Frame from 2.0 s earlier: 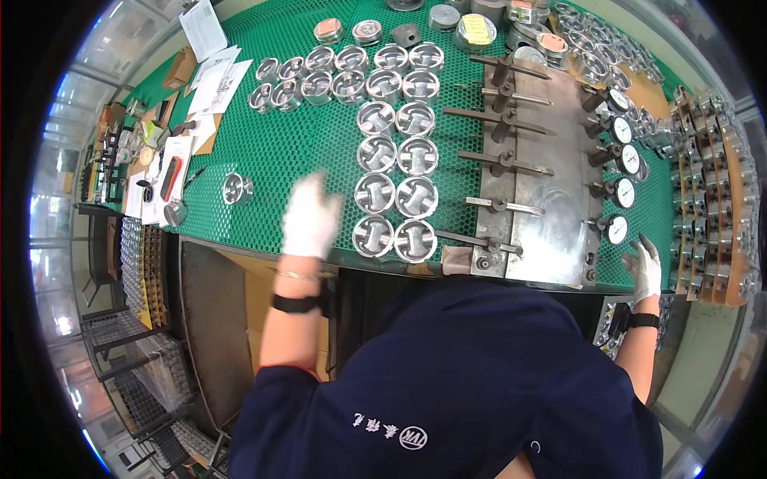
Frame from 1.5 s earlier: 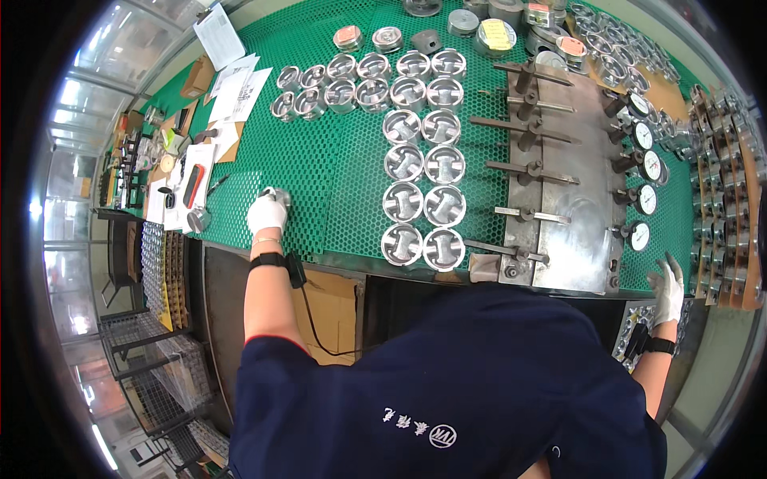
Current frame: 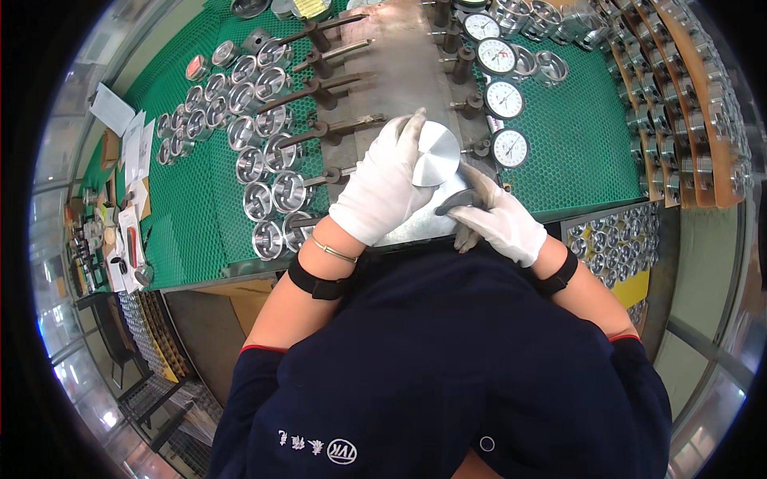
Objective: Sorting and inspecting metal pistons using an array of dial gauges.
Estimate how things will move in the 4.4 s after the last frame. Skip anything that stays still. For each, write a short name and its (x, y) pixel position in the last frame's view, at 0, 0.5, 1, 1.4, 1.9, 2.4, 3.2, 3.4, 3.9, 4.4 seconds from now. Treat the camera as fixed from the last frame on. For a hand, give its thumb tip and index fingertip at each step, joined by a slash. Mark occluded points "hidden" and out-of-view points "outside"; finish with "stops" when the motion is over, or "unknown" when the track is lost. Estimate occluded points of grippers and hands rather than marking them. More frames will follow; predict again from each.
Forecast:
silver metal piston: (431, 154) (432, 153) (432, 151) (545, 138) (563, 88) (576, 64) stops
silver metal piston: (267, 238) (267, 238) (267, 238) (266, 241) (264, 243) (251, 246) (432, 167) (433, 157) stops
left hand: (431, 184)/(422, 112) (429, 179)/(420, 109) (429, 179)/(419, 110) (306, 195)/(298, 157) (278, 265)/(270, 256) (250, 253)/(250, 239) (426, 196)/(421, 125) (430, 188)/(423, 116) unknown
right hand: (453, 212)/(459, 167) (451, 214)/(457, 165) (450, 214)/(459, 160) (562, 130)/(539, 110) (573, 89)/(572, 90) (580, 63)/(582, 53) (455, 212)/(457, 173) (454, 209)/(459, 168) stops

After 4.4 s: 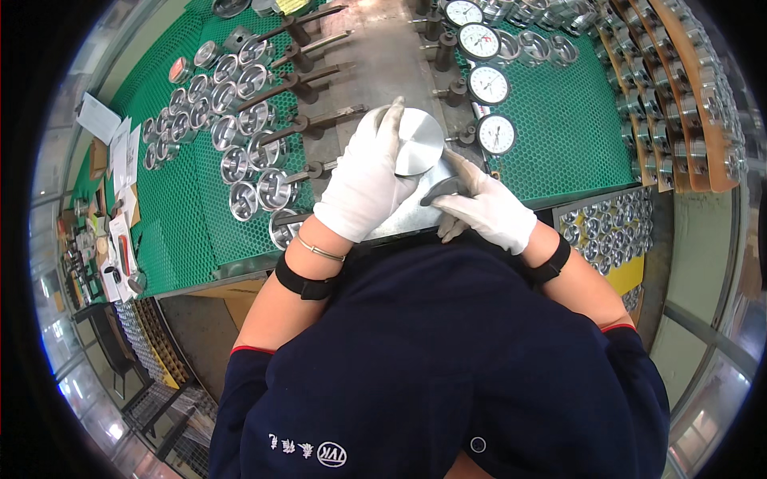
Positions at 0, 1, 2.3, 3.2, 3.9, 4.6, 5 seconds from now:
silver metal piston: (416, 141) (588, 65) (587, 58) stops
silver metal piston: (285, 229) (281, 231) (417, 142) (535, 125) (589, 89) (599, 87) (599, 87)
silver metal piston: (274, 189) (274, 189) (274, 189) hidden (269, 230) (396, 171) (416, 162)
left hand: (420, 173)/(403, 99) (295, 254)/(283, 249) (418, 176)/(402, 101) (291, 152)/(291, 115) (276, 242)/(266, 240) (372, 206)/(362, 156) (409, 187)/(409, 116)
right hand: (436, 202)/(442, 153) (592, 70)/(587, 71) (438, 204)/(443, 153) (539, 125)/(522, 114) (595, 96)/(600, 94) (413, 201)/(400, 123) (443, 208)/(446, 166)

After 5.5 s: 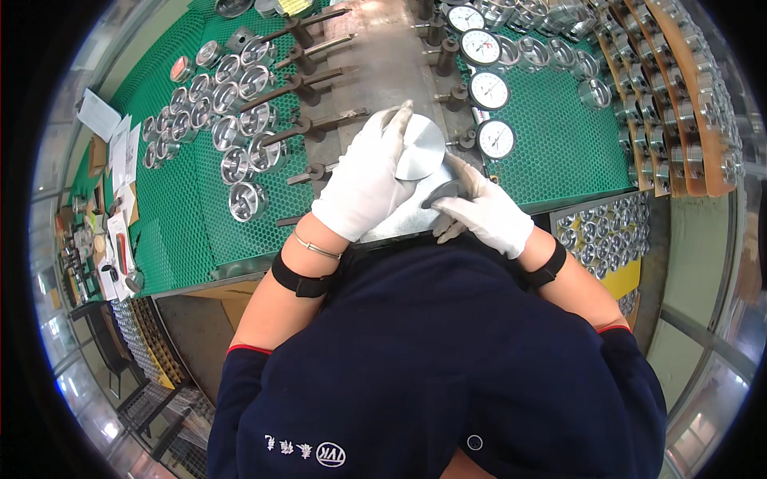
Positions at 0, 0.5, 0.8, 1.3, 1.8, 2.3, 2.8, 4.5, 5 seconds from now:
silver metal piston: (417, 147) (416, 146) (416, 146) (571, 92) (565, 87) stops
silver metal piston: (246, 201) (246, 201) (246, 201) (246, 201) (248, 214) (360, 197) (415, 169) (555, 128) (537, 88)
left hand: (416, 178)/(412, 105) (416, 177)/(410, 103) (420, 175)/(412, 101) (235, 175)/(217, 156) (257, 226)/(244, 196) (318, 190)/(339, 155) (408, 198)/(403, 124) (334, 176)/(352, 138) (215, 221)/(220, 206)
right hand: (436, 202)/(442, 158) (437, 203)/(442, 157) (438, 204)/(447, 150) (578, 98)/(570, 91) (567, 90)/(583, 89) (398, 240)/(375, 136) (437, 206)/(444, 144) (564, 114)/(542, 113) (549, 98)/(559, 94)

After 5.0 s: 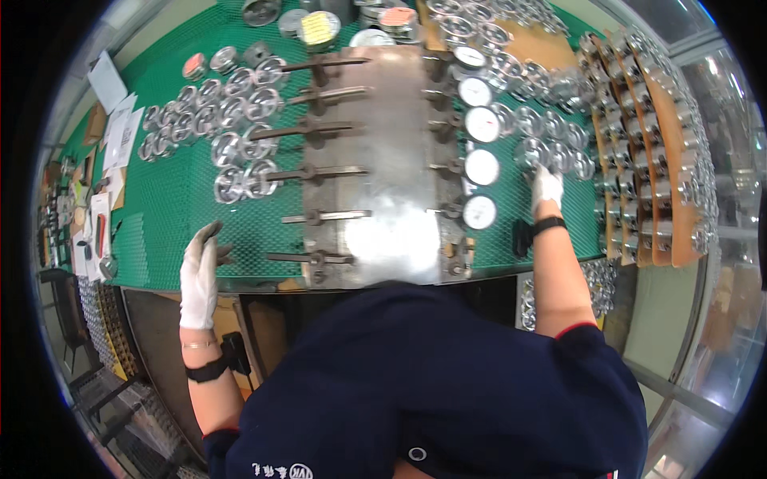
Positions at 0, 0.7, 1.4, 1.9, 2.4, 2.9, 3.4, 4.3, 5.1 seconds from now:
bunch of four silver pistons: (197, 109) (207, 103) (196, 227) (260, 239) stops
bunch of silver pistons: (158, 131) (158, 131) (158, 131) (158, 131) (158, 131) (165, 125) (172, 156) (205, 232) (205, 232)
silver metal piston: hidden hidden hidden hidden hidden hidden hidden (379, 256) (413, 223)
left hand: (210, 232)/(216, 217) (222, 112)/(222, 93) (212, 231)/(210, 211) (283, 252)/(273, 227) (158, 144)/(151, 130) (174, 134)/(175, 118) (176, 162)/(174, 147) (220, 235)/(219, 189) (401, 249)/(408, 179)
right hand: (541, 167)/(551, 163) (560, 321)/(563, 320) (549, 260)/(558, 257) (556, 223)/(566, 217) (553, 306)/(559, 304) (537, 351)/(539, 349) (529, 297)/(536, 294) (382, 268)/(376, 188) (433, 270)/(443, 222)

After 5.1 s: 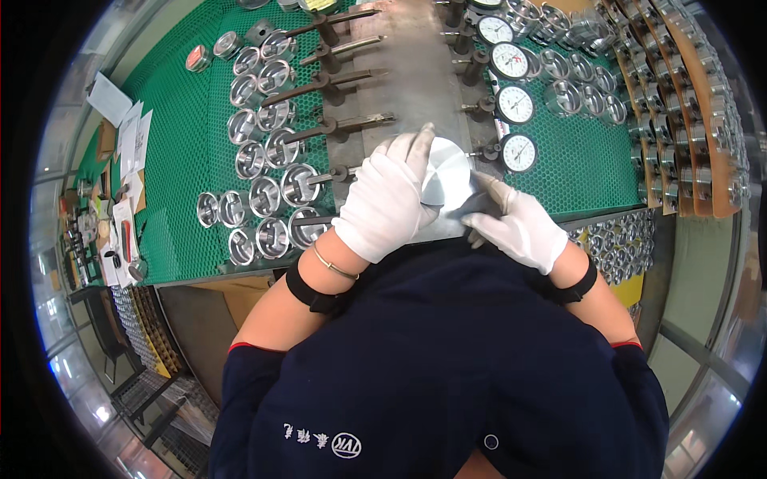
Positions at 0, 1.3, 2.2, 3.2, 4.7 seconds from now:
silver metal piston: (441, 172) (440, 153) stops
left hand: (432, 203)/(429, 126) (426, 184)/(428, 109) (438, 188)/(433, 117) unknown

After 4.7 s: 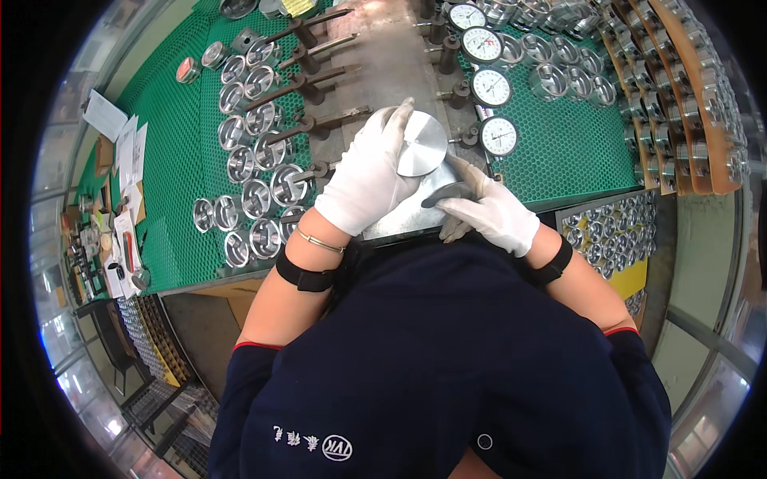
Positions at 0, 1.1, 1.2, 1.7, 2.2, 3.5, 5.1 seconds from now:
left hand: (412, 171)/(410, 102) (420, 176)/(409, 100) (414, 180)/(413, 107) outside/(435, 474) (362, 174)/(367, 116) (418, 173)/(415, 104) (281, 257)/(271, 257)
right hand: (441, 204)/(444, 158) (440, 202)/(444, 159) (442, 201)/(445, 157) (445, 199)/(449, 153) (443, 198)/(444, 153) (442, 210)/(444, 160) (704, 105)/(708, 99)

